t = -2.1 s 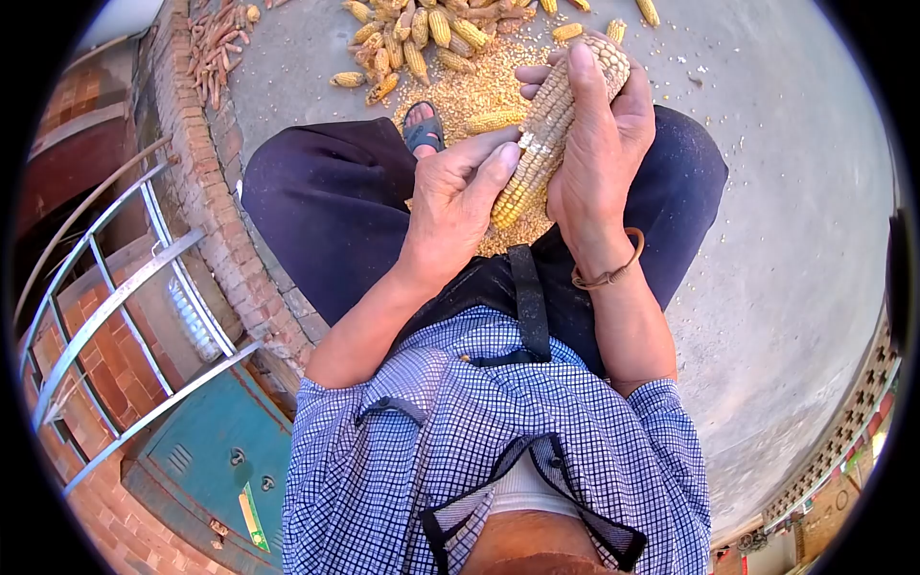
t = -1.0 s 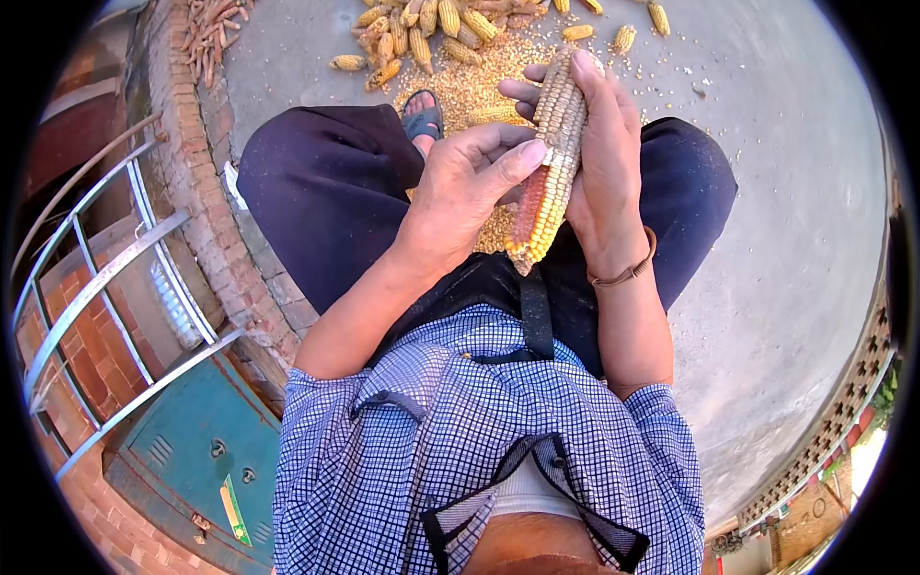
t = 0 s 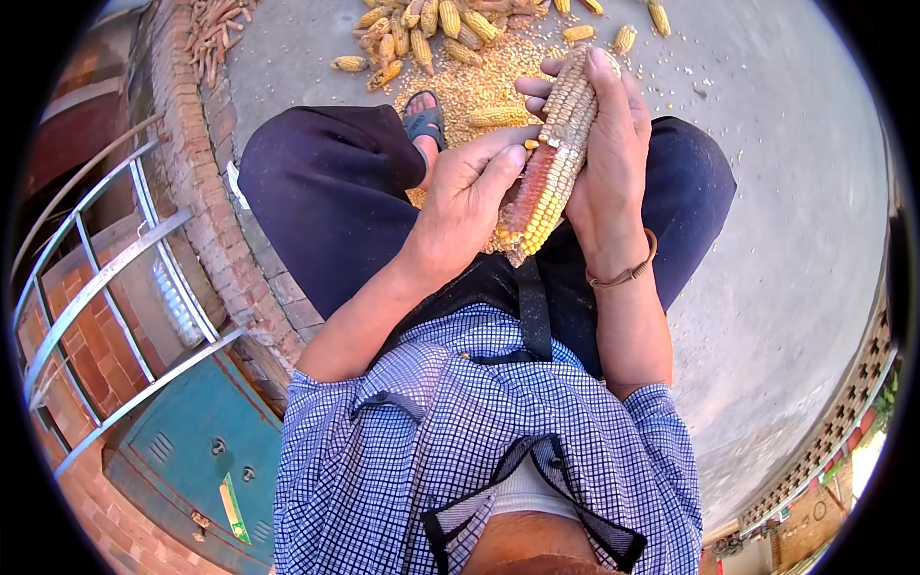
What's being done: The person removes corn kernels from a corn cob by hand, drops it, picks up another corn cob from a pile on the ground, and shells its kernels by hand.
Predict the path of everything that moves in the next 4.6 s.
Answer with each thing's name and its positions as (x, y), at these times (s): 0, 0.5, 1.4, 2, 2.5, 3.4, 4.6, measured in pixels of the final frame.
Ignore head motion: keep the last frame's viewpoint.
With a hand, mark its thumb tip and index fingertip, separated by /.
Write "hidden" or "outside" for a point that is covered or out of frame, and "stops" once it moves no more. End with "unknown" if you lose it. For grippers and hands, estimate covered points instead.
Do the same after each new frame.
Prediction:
partly shelled corn cob with red core: (556, 155) (584, 149) (566, 139) (576, 137) (569, 137) (567, 137) (559, 148)
left hand: (517, 141)/(543, 132) (480, 136)/(533, 126) (515, 164)/(541, 132) (532, 174)/(556, 134) (546, 228)/(541, 134) (516, 176)/(533, 136) (501, 165)/(553, 152)
right hand: (598, 56)/(574, 66) (635, 54)/(579, 53) (624, 50)/(595, 57) (622, 57)/(601, 59) (638, 58)/(595, 55) (633, 61)/(610, 70) (616, 56)/(583, 70)

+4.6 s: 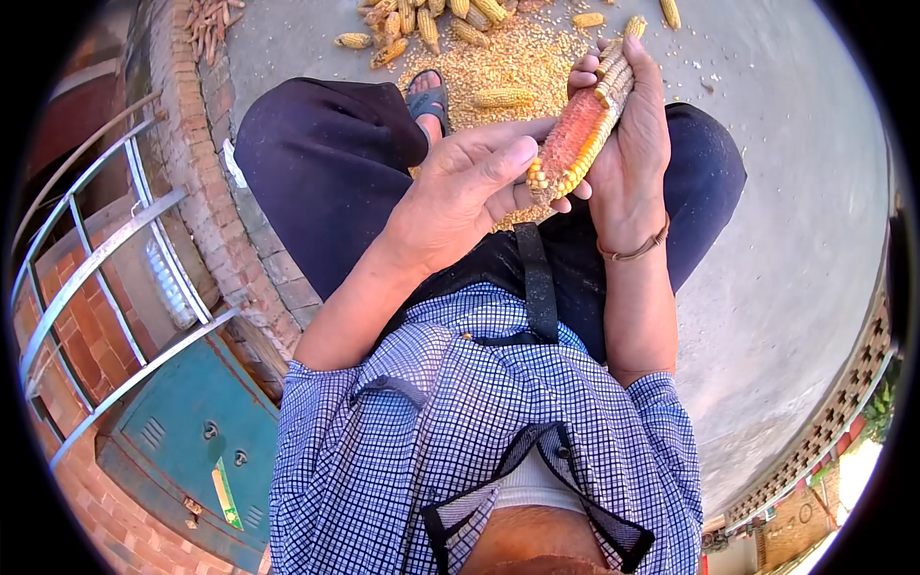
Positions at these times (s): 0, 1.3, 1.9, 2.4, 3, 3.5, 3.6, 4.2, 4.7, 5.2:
partly shelled corn cob with red core: (581, 126) (575, 127) (590, 117) (596, 119) (582, 124) (575, 110) (574, 109) (596, 113) (585, 122) (580, 119)
left hand: (526, 137)/(575, 129) (509, 126)/(561, 142) (530, 133)/(566, 147) (537, 140)/(568, 147) (515, 120)/(572, 143) (535, 153)/(553, 114) (541, 161)/(550, 112) (527, 147)/(556, 131) (502, 122)/(555, 135) (518, 146)/(555, 142)
right hand: (640, 41)/(606, 51) (633, 50)/(620, 56) (635, 40)/(631, 35) (636, 40)/(638, 39) (638, 38)/(627, 37) (628, 42)/(613, 42) (626, 38)/(613, 38) (633, 39)/(644, 35) (627, 46)/(626, 49) (616, 43)/(623, 44)

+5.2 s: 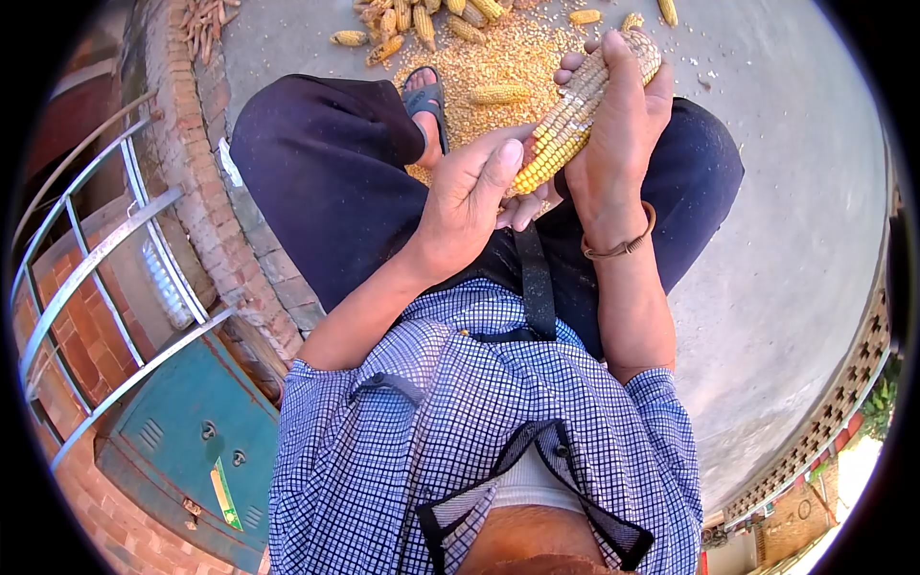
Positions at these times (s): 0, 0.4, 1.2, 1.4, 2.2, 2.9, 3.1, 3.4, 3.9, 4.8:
partly shelled corn cob with red core: (576, 115) (568, 111) (456, 71) (443, 60) (359, 76) (342, 87) (348, 89) (355, 95) (338, 108) (337, 96)
left hand: (514, 142)/(552, 138) (510, 132)/(543, 120) (397, 126)/(360, 72) (372, 114)/(335, 55) (249, 80)/(285, 10) (209, 88)/(281, 10) (217, 83)/(288, 8) (234, 77)/(300, 14) (231, 74)/(291, 13) (244, 80)/(279, 11)
right hand: (614, 39)/(621, 40) (618, 40)/(606, 39) (563, 31)/(528, 18) (561, 34)/(531, 5) (447, 141)/(413, 101) (415, 161)/(399, 108) (413, 168)/(403, 111) (413, 180)/(396, 135) (406, 186)/(369, 165) (398, 186)/(385, 153)

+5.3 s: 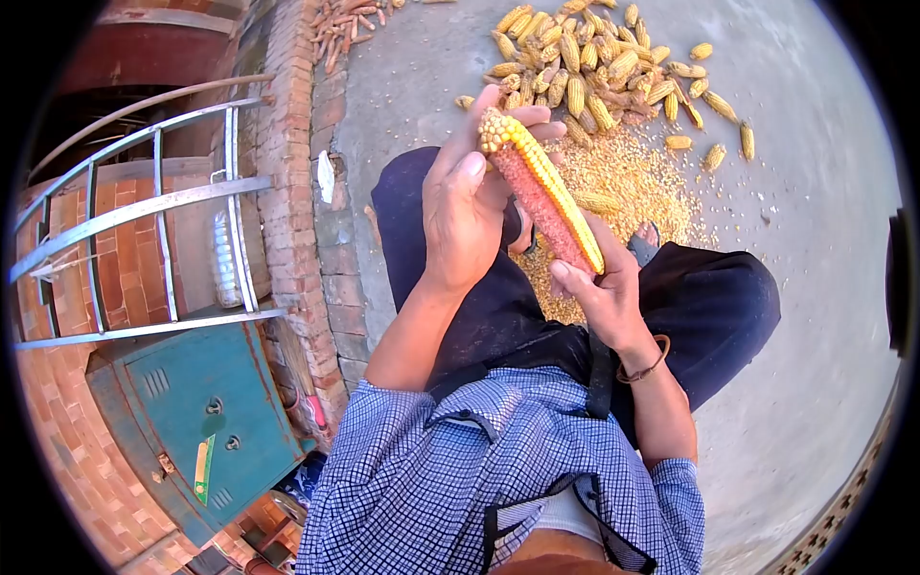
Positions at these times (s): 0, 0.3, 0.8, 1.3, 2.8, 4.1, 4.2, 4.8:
partly shelled corn cob with red core: (542, 194) (556, 190) (564, 208) (588, 218) (595, 216) (623, 209) (625, 206) (633, 204)
left hand: (477, 152)/(494, 90) (527, 160)/(520, 102) (538, 144)/(550, 95) (576, 160)/(575, 103) (569, 200)/(571, 165) (572, 220)/(599, 204) (583, 215)/(606, 201) (595, 220)/(612, 207)
right hand: (549, 269)/(559, 219) (554, 256)/(587, 194) (533, 296)/(589, 201) (553, 313)/(603, 195) (628, 230)/(574, 196) (607, 252)/(605, 200) (610, 245)/(611, 195) (602, 247)/(614, 201)

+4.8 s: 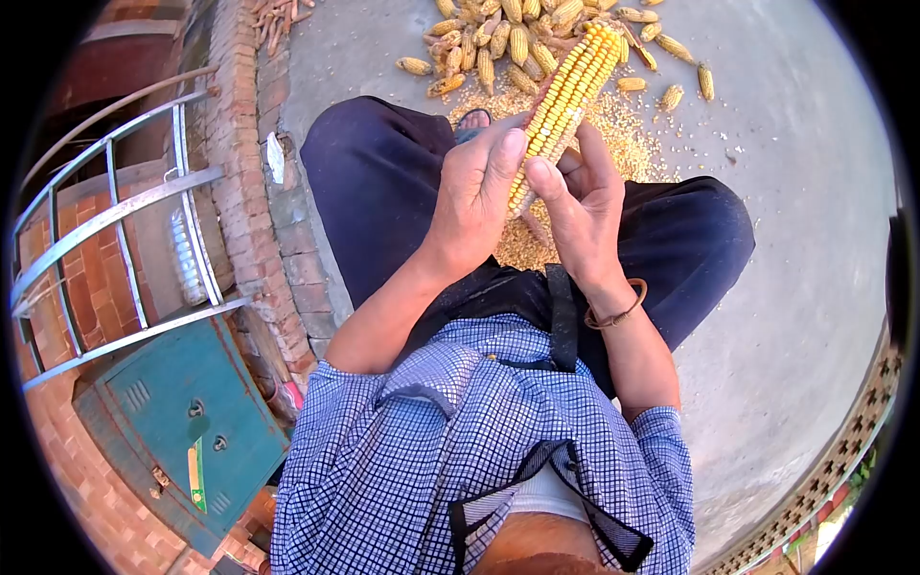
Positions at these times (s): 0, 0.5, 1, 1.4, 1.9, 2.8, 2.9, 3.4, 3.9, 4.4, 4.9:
partly shelled corn cob with red core: (561, 115) (550, 115) (549, 120) (555, 115) (562, 121) (555, 122) (559, 122) (550, 125) (537, 121) (530, 125) (537, 130)
left hand: (517, 133)/(540, 123) (514, 128)/(531, 122) (508, 123)/(529, 118) (526, 186)/(529, 128) (504, 149)/(528, 125) (501, 138)/(527, 125) (516, 149)/(535, 127) (496, 145)/(523, 132) (515, 146)/(525, 120) (505, 135)/(526, 124) (498, 140)/(519, 133)
right hand: (528, 161)/(542, 116) (526, 157)/(527, 120) (544, 147)/(533, 113) (564, 133)/(543, 113) (548, 139)/(545, 120) (544, 140)/(545, 115) (541, 142)/(543, 116) (527, 153)/(539, 120) (542, 141)/(520, 118) (540, 140)/(518, 116) (528, 155)/(520, 127)

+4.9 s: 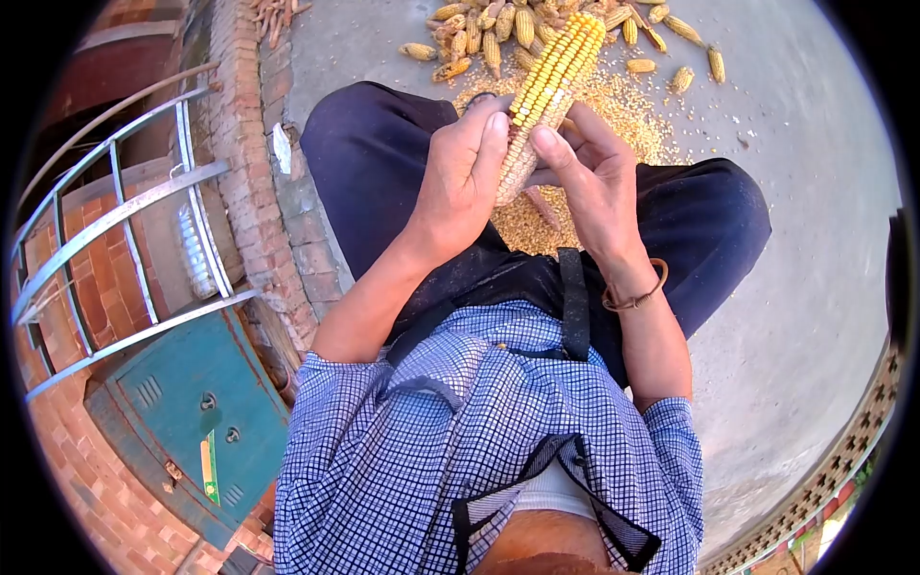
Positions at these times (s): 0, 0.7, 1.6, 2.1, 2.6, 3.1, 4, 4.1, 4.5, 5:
left hand: (503, 118)/(526, 110) (466, 88)/(517, 91) (491, 143)/(516, 112) (495, 142)/(509, 107) (495, 188)/(500, 115) (494, 176)/(499, 113) (484, 141)/(509, 114) (486, 139)/(511, 113) (494, 151)/(512, 119) (475, 133)/(507, 111)
right hand: (535, 132)/(527, 104) (567, 110)/(531, 87) (550, 116)/(543, 104) (565, 112)/(542, 94) (563, 129)/(521, 83) (555, 124)/(532, 92) (535, 125)/(538, 104) (539, 126)/(539, 105) (532, 126)/(540, 114) (543, 119)/(537, 105)

